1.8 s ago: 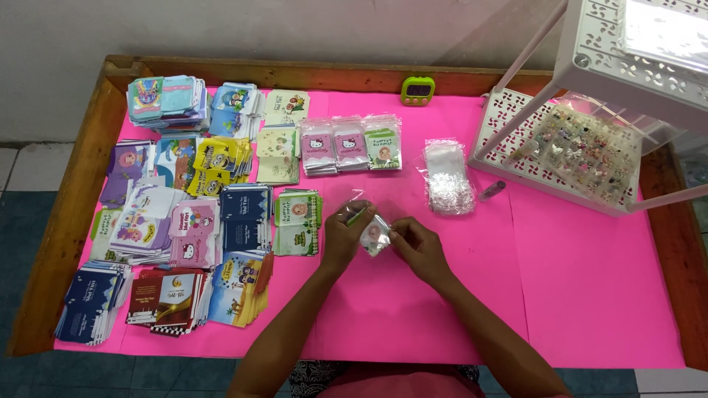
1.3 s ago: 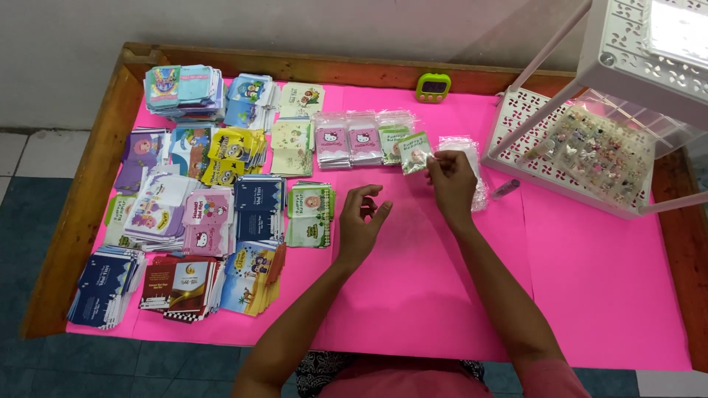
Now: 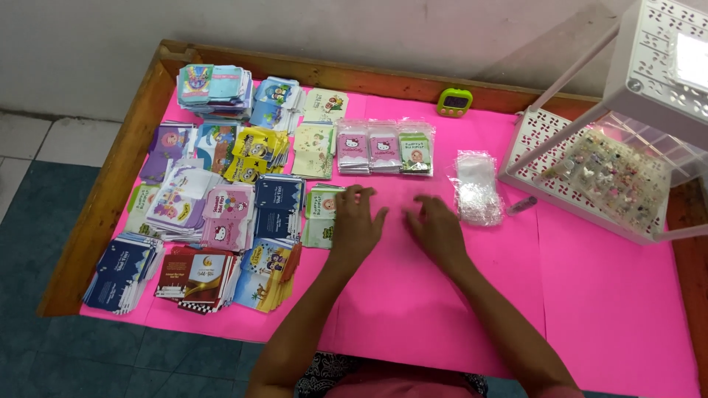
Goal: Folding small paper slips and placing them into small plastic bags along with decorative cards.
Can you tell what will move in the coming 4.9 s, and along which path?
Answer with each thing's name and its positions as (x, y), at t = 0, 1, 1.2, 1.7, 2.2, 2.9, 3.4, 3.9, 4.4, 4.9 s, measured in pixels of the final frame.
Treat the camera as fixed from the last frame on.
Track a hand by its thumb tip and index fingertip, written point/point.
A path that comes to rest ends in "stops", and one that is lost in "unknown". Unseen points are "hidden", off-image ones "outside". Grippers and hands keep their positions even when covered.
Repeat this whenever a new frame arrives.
green paper slip with white back: (321, 218) (321, 218) (321, 218) (321, 218) (342, 217) (408, 214) (407, 216) (411, 224) stops
small purple-gray stick tool: (522, 205) (522, 205) (522, 205) (522, 205) (522, 205) (522, 206) (449, 225) (447, 236) (435, 247) (438, 241)
left hand: (387, 206)/(374, 192) (347, 201)/(341, 184) (349, 200)/(341, 181) (347, 200)/(341, 183) (352, 195)/(351, 192) (435, 252)/(434, 227) (416, 242)/(419, 221) (410, 230)/(415, 217) (410, 230)/(416, 218) (411, 228)/(413, 224)
right hand: (405, 212)/(414, 200) (413, 241)/(416, 230) (414, 241)/(418, 229) (414, 240)/(417, 228) (415, 241)/(418, 230) (511, 202)/(529, 204) (441, 220)/(442, 209) (438, 236)/(444, 229) (424, 249)/(430, 242) (425, 243)/(431, 236)

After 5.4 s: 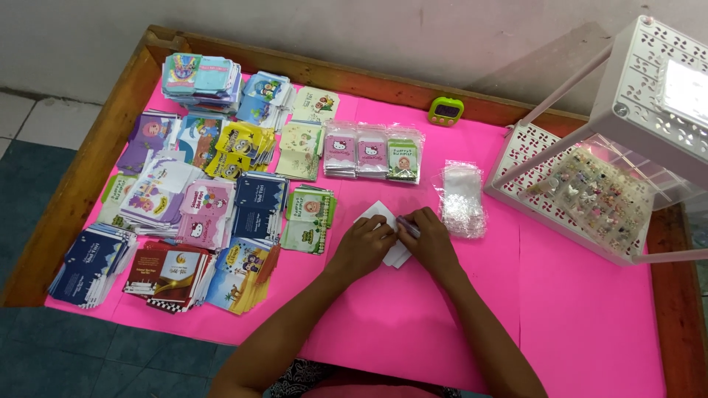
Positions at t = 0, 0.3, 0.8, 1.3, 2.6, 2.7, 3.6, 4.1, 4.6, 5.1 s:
small purple-gray stick tool: (408, 227) (420, 252) (423, 247) (415, 240) (408, 264) (401, 273) (410, 233) (416, 238) (419, 243) (421, 250)
right hand: (398, 226)/(406, 221) (410, 253)/(417, 248) (411, 248)/(421, 244) (404, 240)/(414, 234) (401, 265)/(407, 260) (391, 271)/(397, 268) (399, 233)/(407, 228) (405, 239)/(413, 233) (408, 243)/(416, 239) (408, 251)/(418, 245)

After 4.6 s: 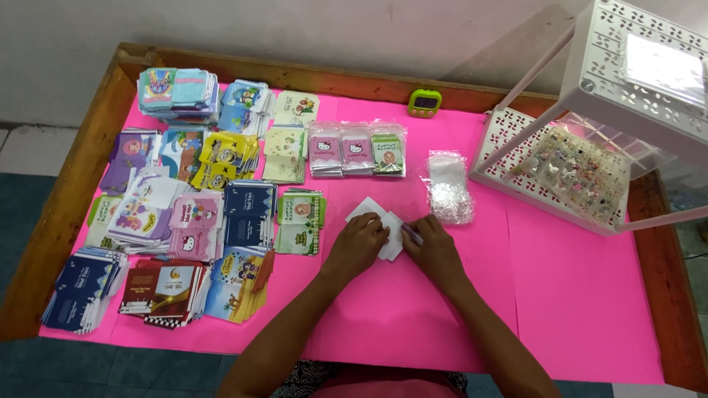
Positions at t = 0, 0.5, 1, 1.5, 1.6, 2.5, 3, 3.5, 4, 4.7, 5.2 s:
small purple-gray stick tool: (413, 233) (415, 240) (409, 231) (409, 231) (411, 241) (406, 224) (413, 237) (416, 238) (401, 224) (393, 217) (399, 264)
right hand: (402, 235)/(410, 230) (403, 243)/(411, 236) (398, 234)/(407, 227) (399, 233)/(407, 226) (403, 243)/(412, 237) (395, 227)/(403, 220) (403, 240)/(413, 232) (405, 241)/(414, 235) (392, 225)/(399, 220) (384, 218)/(392, 213) (388, 266)/(394, 259)

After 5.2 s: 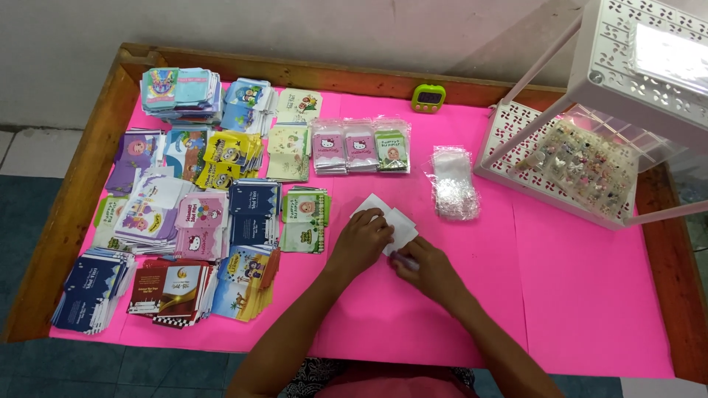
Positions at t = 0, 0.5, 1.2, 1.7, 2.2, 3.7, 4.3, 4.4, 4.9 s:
small purple-gray stick tool: (405, 261) (401, 214) (415, 225) (416, 235) (407, 220) (414, 228) (401, 217) (398, 213) (406, 255)
right hand: (394, 263)/(399, 256) (390, 218)/(398, 210) (403, 227)/(413, 221) (403, 239)/(413, 231) (398, 222)/(406, 217) (403, 231)/(411, 223) (393, 220)/(401, 214) (389, 215)/(396, 210) (400, 256)/(408, 251)

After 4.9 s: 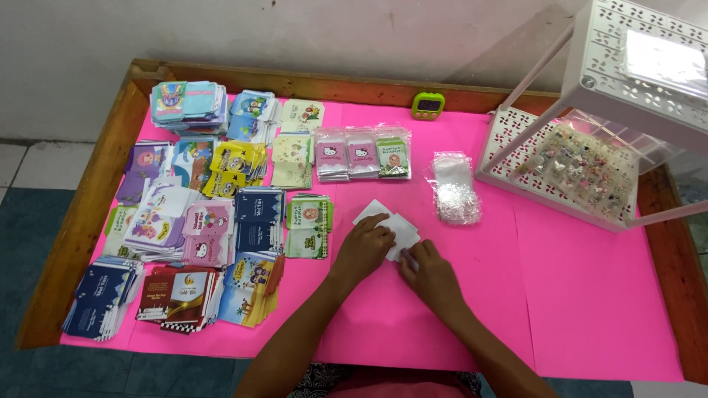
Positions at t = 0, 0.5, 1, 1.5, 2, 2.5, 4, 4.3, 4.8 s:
green paper slip with white back: (386, 230) (396, 229) (406, 235) stops
small purple-gray stick tool: (409, 260) (488, 204) stops
left hand: (393, 241)/(392, 239) (399, 245)/(402, 236) (404, 254)/(411, 242) (401, 256)/(408, 246) (384, 255)/(404, 242) stops
right hand: (403, 261)/(411, 256) (477, 209)/(487, 201) (483, 204)/(505, 195) (429, 239)/(435, 242) (398, 259)/(405, 272) (397, 261)/(408, 271) (391, 259)/(398, 271) (411, 263)/(423, 275) (400, 259)/(408, 272)

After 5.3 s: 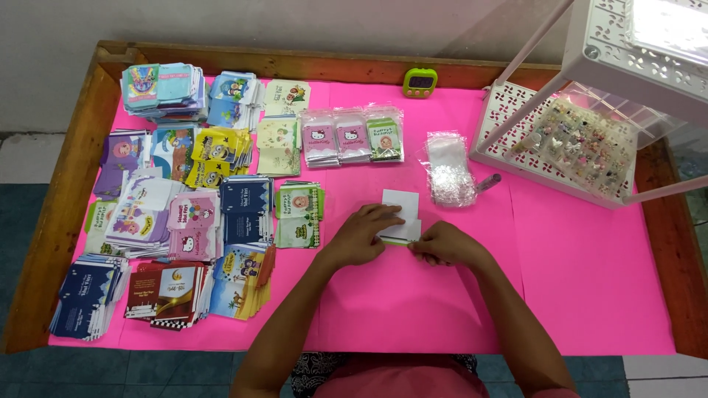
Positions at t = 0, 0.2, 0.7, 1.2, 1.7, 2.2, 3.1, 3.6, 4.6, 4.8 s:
green paper slip with white back: (399, 218) (400, 217) (392, 229) (392, 229) (390, 230) (390, 230) (391, 230) (392, 229) (399, 175) (408, 173)
left hand: (377, 242)/(402, 222) (382, 242)/(401, 224) (393, 239)/(393, 231) (398, 229)/(401, 220) (396, 229)/(395, 220) (397, 229)/(397, 217) (393, 228)/(402, 218) (389, 227)/(400, 220) (392, 212)/(405, 202) (393, 213)/(390, 211)
right hand: (410, 248)/(420, 260) (427, 243)/(435, 255) (412, 229)/(418, 212) (413, 231)/(415, 223) (407, 213)/(411, 228) (403, 217)/(411, 229) (414, 220)/(420, 231) (416, 224)/(419, 212) (418, 200)/(414, 199) (415, 203)/(415, 202)

